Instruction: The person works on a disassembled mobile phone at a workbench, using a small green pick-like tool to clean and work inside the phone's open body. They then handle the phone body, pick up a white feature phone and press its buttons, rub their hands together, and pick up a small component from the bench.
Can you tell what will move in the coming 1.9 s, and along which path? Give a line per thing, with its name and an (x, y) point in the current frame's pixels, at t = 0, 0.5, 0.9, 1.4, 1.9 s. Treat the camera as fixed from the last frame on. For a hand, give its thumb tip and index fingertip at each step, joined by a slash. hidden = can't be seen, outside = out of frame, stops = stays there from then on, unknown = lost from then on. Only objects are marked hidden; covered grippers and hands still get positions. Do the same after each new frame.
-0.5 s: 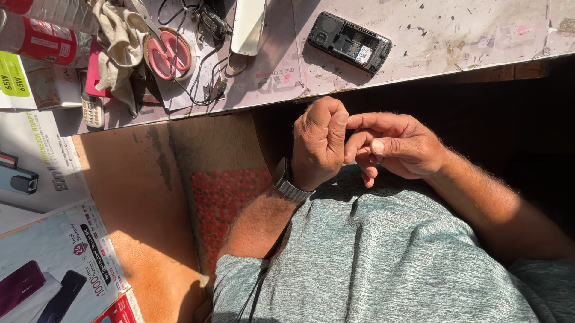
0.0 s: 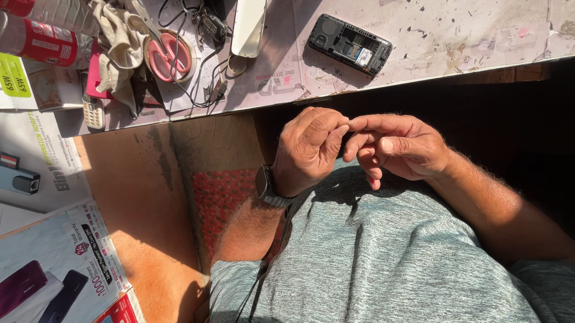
left hand: (349, 128)/(343, 120) (347, 124)/(342, 128) (334, 130)/(331, 145) (340, 129)/(346, 121) (329, 130)/(340, 112)
right hand: (386, 141)/(348, 125) (380, 147)/(350, 127) (399, 136)/(357, 119) (400, 135)/(359, 104) (385, 145)/(359, 104)

